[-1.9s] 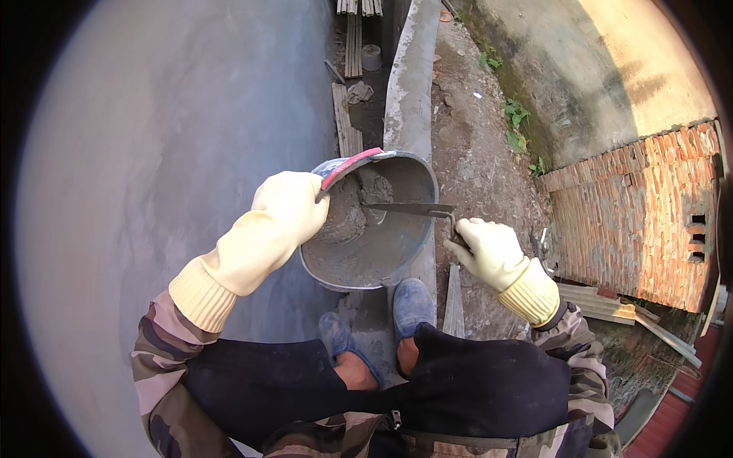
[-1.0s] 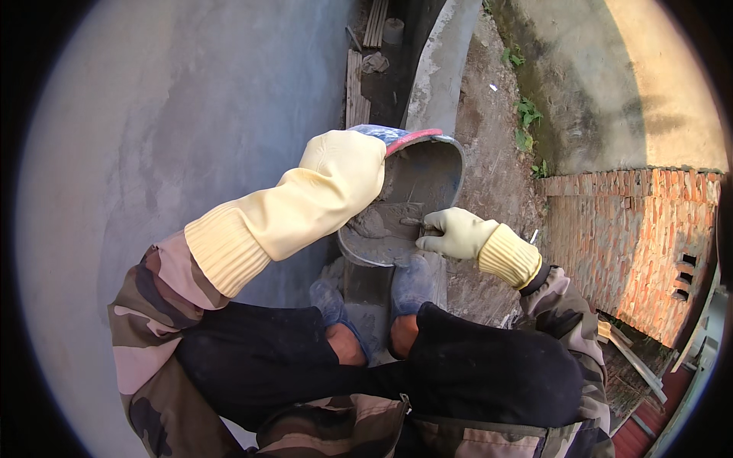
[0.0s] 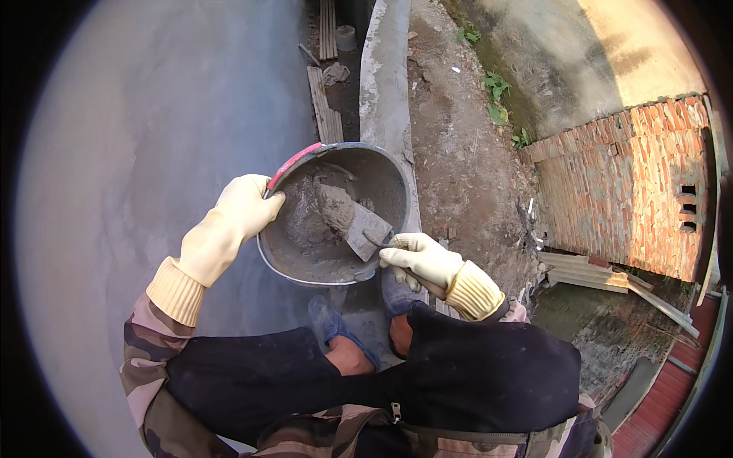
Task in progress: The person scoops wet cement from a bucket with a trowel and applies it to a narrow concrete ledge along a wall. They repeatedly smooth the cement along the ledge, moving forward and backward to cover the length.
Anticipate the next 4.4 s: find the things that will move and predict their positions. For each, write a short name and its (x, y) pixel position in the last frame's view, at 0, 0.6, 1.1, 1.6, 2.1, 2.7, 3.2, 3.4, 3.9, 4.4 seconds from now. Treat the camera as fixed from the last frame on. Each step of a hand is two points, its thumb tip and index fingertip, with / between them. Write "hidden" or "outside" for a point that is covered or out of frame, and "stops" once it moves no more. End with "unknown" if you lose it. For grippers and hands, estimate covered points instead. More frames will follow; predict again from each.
grey bucket with pink handle: (333, 214) (298, 177) (344, 191) (365, 185) (347, 192) (319, 168) (294, 170) (277, 179) (268, 185) (269, 188)
pointed steel trowel: (363, 230) (424, 188) (383, 167) (343, 212) (402, 205) (424, 223) (454, 191) (434, 191) (448, 215) (432, 138)
left hand: (276, 198)/(269, 209) (243, 176)/(240, 188) (299, 158)/(291, 165) (315, 156)/(308, 153) (282, 168)/(276, 182) (259, 159)/(256, 167) (239, 166)/(233, 178) (226, 175)/(223, 186) (220, 182)/(217, 191) (219, 187)/(217, 196)
right hand: (383, 252)/(385, 265) (408, 217)/(419, 217) (389, 201)/(403, 197) (366, 239)/(370, 253) (421, 247)/(408, 254) (420, 257)/(428, 256) (466, 217)/(474, 220) (456, 208)/(447, 222) (465, 238)/(470, 242) (454, 148)/(461, 144)

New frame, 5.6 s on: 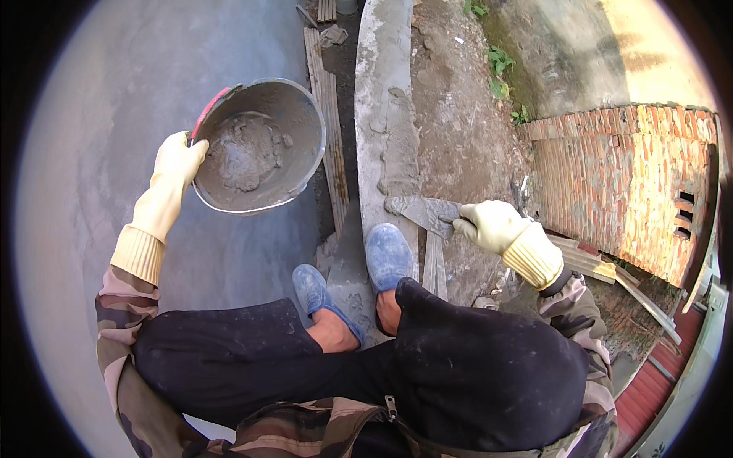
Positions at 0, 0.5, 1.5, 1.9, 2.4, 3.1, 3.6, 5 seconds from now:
grey bucket with pink handle: (258, 147) (256, 147) (265, 149) (253, 146) (244, 141) (239, 151) (252, 146) (254, 149)
pointed steel trowel: (428, 213) (443, 221) (310, 126) (423, 80) (410, 200) (429, 89) (400, 136) (406, 90)
left hand: (203, 144)/(199, 153) (200, 147)/(195, 158) (207, 153)/(205, 160) (202, 147)/(201, 150) (199, 143)/(194, 146) (191, 154)/(190, 158) (198, 153)/(194, 164) (198, 151)/(194, 161)
right hand: (456, 227)/(466, 223) (464, 228)/(454, 247) (346, 147)/(362, 145) (439, 90)/(427, 103) (421, 219)/(416, 233) (438, 104)/(440, 112) (424, 147)/(431, 144) (424, 103)/(434, 103)

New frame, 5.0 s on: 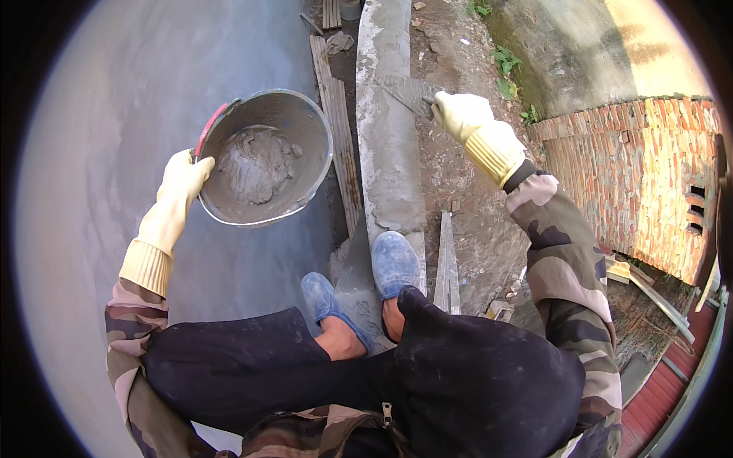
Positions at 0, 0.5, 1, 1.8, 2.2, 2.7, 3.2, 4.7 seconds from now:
pointed steel trowel: (413, 95) (416, 177) (442, 133) (431, 144) (433, 242) (421, 124) (419, 204) (414, 175)
right hand: (432, 108)/(442, 107) (442, 192)/(450, 187) (460, 149)/(457, 166) (446, 149)/(441, 165) (446, 246)/(440, 262) (444, 145)/(453, 148) (451, 207)/(457, 205) (431, 195)/(440, 198)

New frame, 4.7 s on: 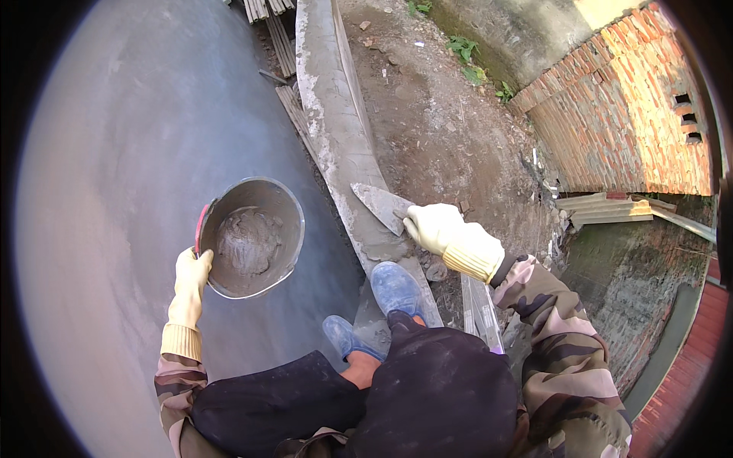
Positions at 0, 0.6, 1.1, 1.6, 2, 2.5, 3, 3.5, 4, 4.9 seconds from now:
grey bucket with pink handle: (251, 238) (251, 234) (251, 236) (253, 236) (254, 235) (255, 232) (251, 243) (255, 288) (380, 401) (600, 210)
pointed steel trowel: (385, 207) (360, 182) (352, 191) (388, 177) (438, 272) (399, 192) (467, 211) (472, 208) (475, 329) hidden
left hand: (209, 254)/(211, 259) (208, 253)/(209, 260) (209, 253)/(210, 261) (209, 252)/(210, 260) (212, 251)/(212, 257) (217, 252)/(214, 251) (223, 275)/(225, 280) (235, 350)/(244, 350) outside unknown
right hand: (405, 220)/(416, 219) (374, 199)/(389, 197) (375, 200)/(389, 196) (397, 179)/(400, 194) (447, 272)/(452, 286) (414, 212)/(430, 214) (482, 246)/(491, 239) (476, 265)/(501, 249) (532, 331)/(518, 303) (664, 257)/(665, 262)

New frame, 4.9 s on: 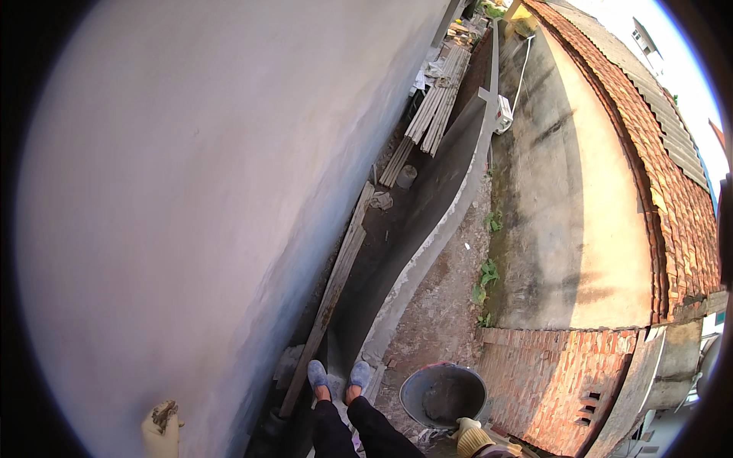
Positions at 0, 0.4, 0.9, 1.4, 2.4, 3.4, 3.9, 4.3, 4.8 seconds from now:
grey bucket with pink handle: (444, 396) (436, 393) (425, 387) (432, 390) (438, 373) (401, 365) (400, 365) (399, 364) (398, 359)
left hand: (175, 417)/(172, 402) (134, 435)/(132, 426) (125, 433)/(128, 426) stops
right hand: (456, 421)/(457, 424) (455, 415)/(459, 416) (447, 406)/(448, 409) (451, 410)/(453, 412) (460, 393)/(458, 400) (428, 377)/(432, 375) stops

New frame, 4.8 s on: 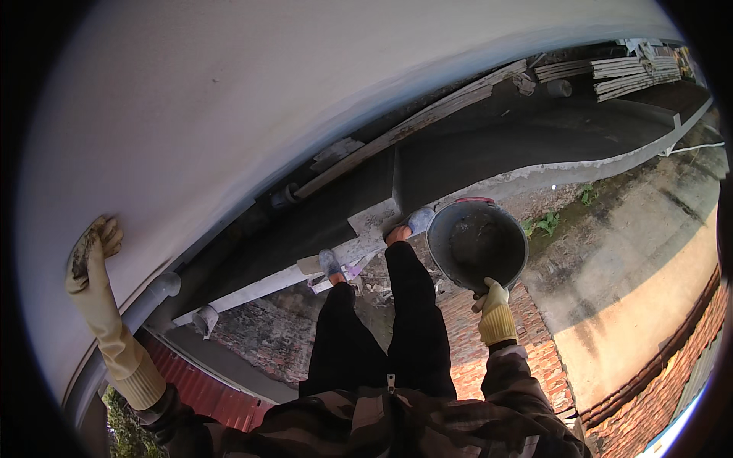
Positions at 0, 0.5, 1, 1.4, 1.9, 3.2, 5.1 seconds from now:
grey bucket with pink handle: (478, 245) (479, 244) (478, 258) (461, 265) (426, 276) (383, 313) (393, 213)
left hand: (94, 240)/(99, 221) (91, 234)/(98, 216) (92, 224)/(99, 206) (95, 226)/(100, 203) (96, 216)/(100, 184) (171, 190)/(175, 160) (384, 189)/(374, 190)
right hand: (487, 280)/(487, 280) (489, 277)/(492, 277) (485, 291)/(489, 289) (468, 298)/(471, 297) (424, 308)/(428, 313) (374, 339)/(376, 342) (501, 201)/(505, 202)

